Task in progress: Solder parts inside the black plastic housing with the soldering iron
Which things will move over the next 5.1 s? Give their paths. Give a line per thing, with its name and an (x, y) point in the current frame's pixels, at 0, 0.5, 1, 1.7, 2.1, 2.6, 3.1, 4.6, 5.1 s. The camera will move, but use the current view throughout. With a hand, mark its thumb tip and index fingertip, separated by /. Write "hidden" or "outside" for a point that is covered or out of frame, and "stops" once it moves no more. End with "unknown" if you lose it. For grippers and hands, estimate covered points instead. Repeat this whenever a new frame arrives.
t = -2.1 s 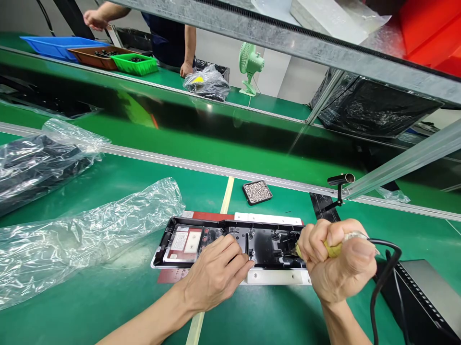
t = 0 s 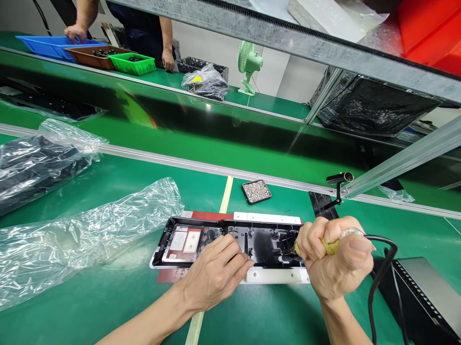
right hand: (358, 231)/(330, 244) (357, 231)/(330, 245) (360, 234)/(329, 246) (361, 234)/(333, 252) (361, 238)/(333, 253) (364, 241)/(335, 256) (362, 241)/(334, 255) (360, 242)/(332, 258) (363, 243)/(330, 254)

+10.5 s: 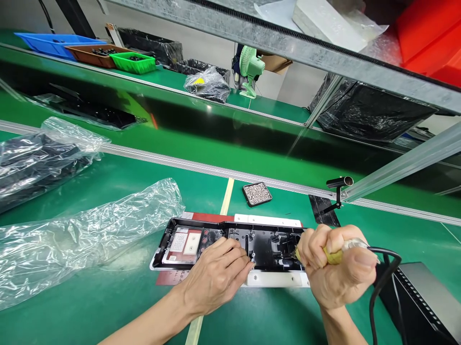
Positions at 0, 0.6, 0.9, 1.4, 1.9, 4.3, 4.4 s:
yellow-handled soldering iron: (332, 257) (332, 258) (335, 254) (347, 257) (347, 235) (317, 222) (313, 223)
right hand: (366, 246)/(333, 256) (362, 244)/(331, 253) (360, 238)/(335, 249) (377, 243)/(348, 253) (375, 212)/(350, 229) (331, 201)/(322, 211) (331, 200)/(320, 211)

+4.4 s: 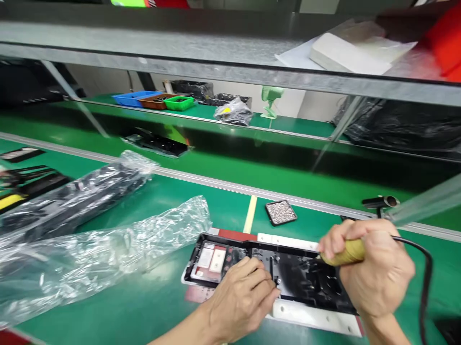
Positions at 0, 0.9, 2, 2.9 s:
yellow-handled soldering iron: (349, 252) (357, 254) (359, 250) (358, 250)

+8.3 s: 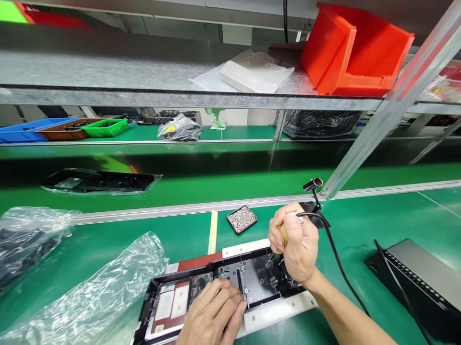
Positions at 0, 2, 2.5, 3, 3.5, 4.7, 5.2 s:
yellow-handled soldering iron: (284, 233) hidden hidden (296, 231) (284, 234) stops

